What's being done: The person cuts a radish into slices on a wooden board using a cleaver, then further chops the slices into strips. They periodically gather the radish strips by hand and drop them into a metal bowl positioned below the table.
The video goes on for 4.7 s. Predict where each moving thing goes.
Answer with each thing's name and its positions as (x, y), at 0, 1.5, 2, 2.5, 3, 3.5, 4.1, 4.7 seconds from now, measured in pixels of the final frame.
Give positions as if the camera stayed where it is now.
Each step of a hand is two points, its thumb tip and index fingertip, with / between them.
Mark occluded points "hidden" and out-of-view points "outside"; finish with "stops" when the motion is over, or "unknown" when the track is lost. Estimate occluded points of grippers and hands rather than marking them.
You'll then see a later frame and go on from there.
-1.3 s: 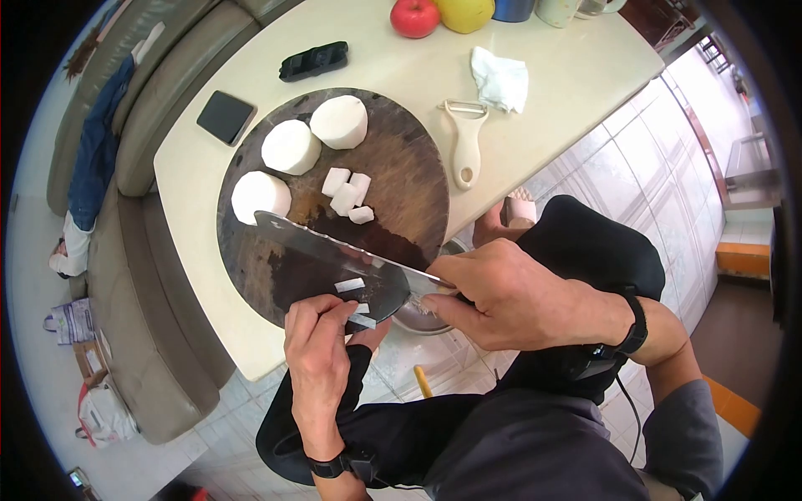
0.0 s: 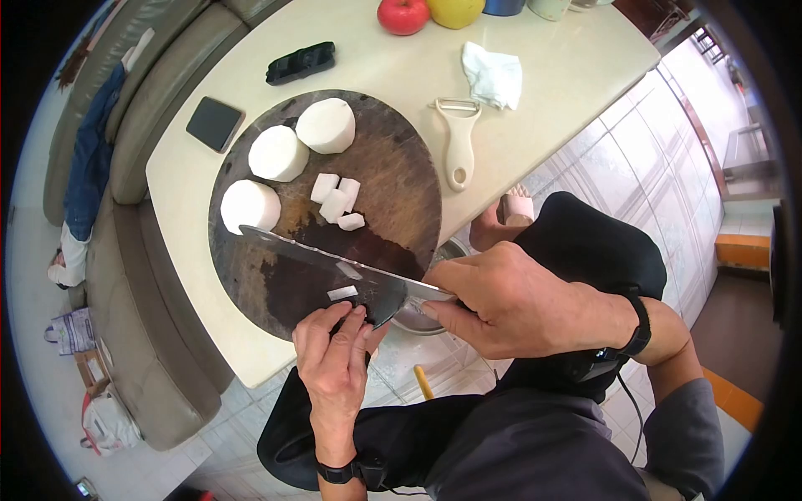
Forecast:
steel cleaver: (343, 272) (345, 265) (351, 271) (352, 276) (368, 317) (371, 321) (343, 321) (339, 318)
left hand: (370, 330)/(360, 311) (352, 316)/(344, 288) (353, 323)/(358, 299) (381, 335)/(361, 301) (390, 340)/(369, 317) (384, 342)/(371, 322) stops
right hand: (434, 316)/(457, 303) (440, 309)/(464, 295) (450, 308)/(468, 296) (462, 314)/(473, 298) (497, 340)/(493, 316) (492, 337)/(488, 312) (464, 347)/(460, 326) (460, 342)/(451, 317)

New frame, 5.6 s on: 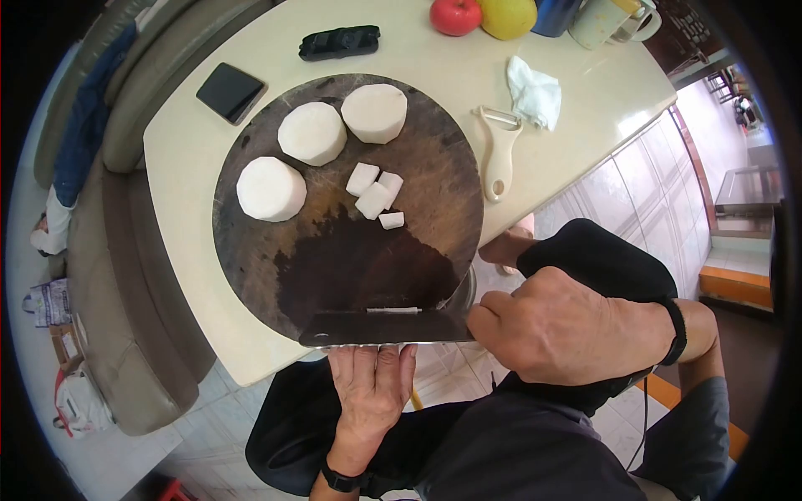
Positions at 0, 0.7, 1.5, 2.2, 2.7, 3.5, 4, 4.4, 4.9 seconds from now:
steel cleaver: (388, 327) (393, 332) (377, 328) (380, 339) (367, 336) (371, 327) (380, 343) (367, 343) (371, 349)
left hand: (401, 349)/(396, 334) (399, 353)/(391, 340) (403, 352)/(388, 339) (395, 355)/(389, 341) (396, 355)/(391, 341) (398, 354)/(388, 339) (393, 355)/(386, 346) stops
right hand: (509, 344)/(508, 327) (510, 356)/(509, 335) (497, 359)/(492, 337) (502, 372)/(499, 352) (484, 368)/(481, 352) (486, 361)/(479, 344) (501, 383)/(494, 364) (480, 374)/(474, 361) (483, 380)/(480, 367)

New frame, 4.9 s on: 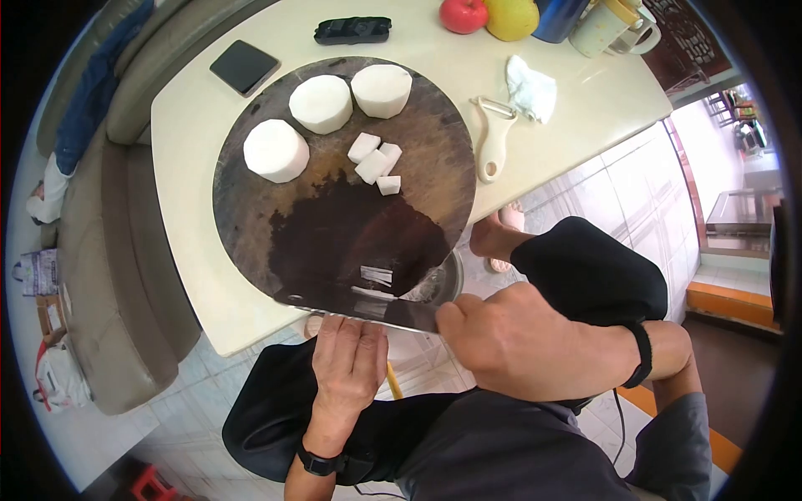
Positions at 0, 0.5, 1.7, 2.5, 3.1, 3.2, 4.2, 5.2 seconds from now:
steel cleaver: (360, 307) (369, 311) (426, 316) (450, 341) (599, 273) (600, 266) (618, 259) (608, 247)
bunch of thin radish slices: (375, 284) (376, 287) (379, 333) (371, 325) hidden hidden hidden hidden
small white radish chunk: (388, 185) (388, 185) (388, 185) (388, 185) (388, 185) (388, 185) (388, 185) (383, 258)
left hand: (377, 327)/(373, 317) (374, 329)/(371, 322) (353, 338)/(363, 310) (344, 314)/(351, 302) (398, 297)/(382, 279) (396, 297)/(375, 278) (408, 290)/(390, 270) (385, 262)/(376, 235)
right hand: (472, 346)/(469, 330) (482, 352)/(480, 336) (489, 377)/(503, 386) (514, 378)/(529, 374) (614, 336)/(608, 352) (616, 327)/(607, 344) (626, 324)/(612, 335) (617, 320)/(609, 332)

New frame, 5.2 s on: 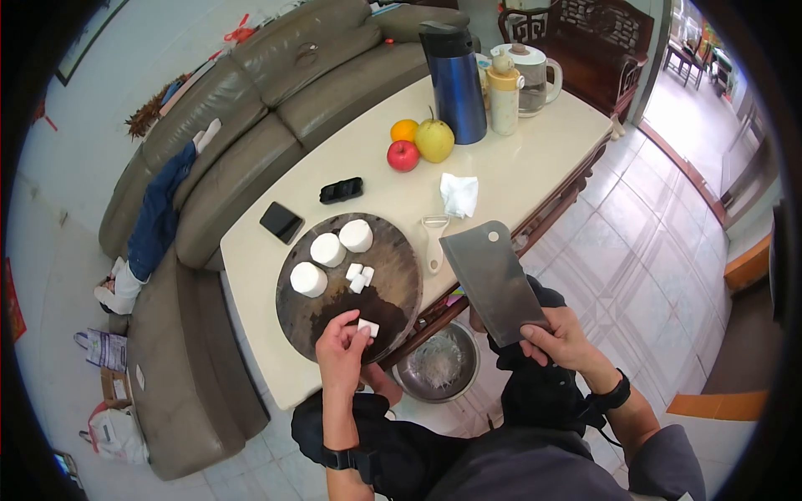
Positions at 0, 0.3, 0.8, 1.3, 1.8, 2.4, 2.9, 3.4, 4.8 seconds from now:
steel cleaver: (494, 283) (465, 295) (361, 340) (362, 339) (344, 339) (352, 341) (338, 337) (351, 343) (335, 339)
small white radish chunk: (368, 328) (363, 341) (364, 341) (365, 347) stops
left hand: (365, 328)/(360, 315) (363, 344)/(354, 334) (368, 362)/(365, 350) stops
right hand: (523, 330)/(527, 342) (501, 339)/(514, 346) (426, 359)/(422, 348) (425, 347)/(425, 334) (401, 352)/(402, 340) (415, 348)/(415, 336) (394, 355)/(392, 341) (412, 352)/(412, 341) (392, 357)/(389, 344)

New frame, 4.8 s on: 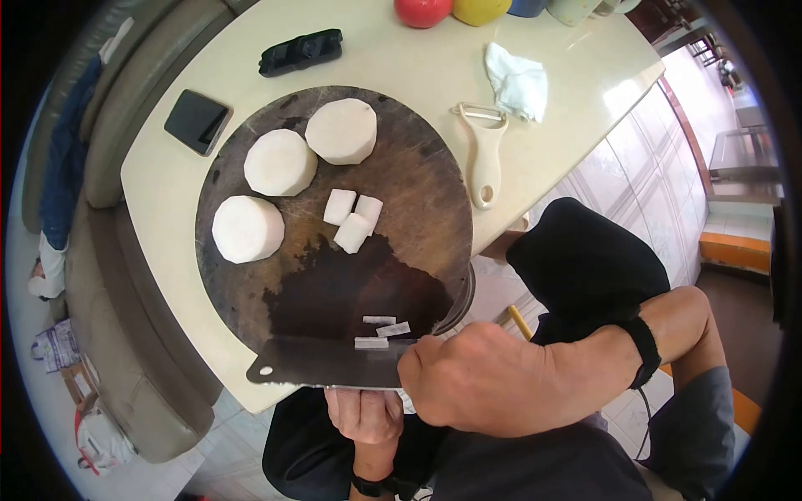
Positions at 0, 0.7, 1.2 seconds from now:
steel cleaver: (331, 363) (347, 373) (340, 356)
small white radish chunk: (371, 342) (373, 343) (380, 328)
right hand: (447, 390)/(440, 368) (466, 398)/(466, 376) (460, 382)/(451, 364)

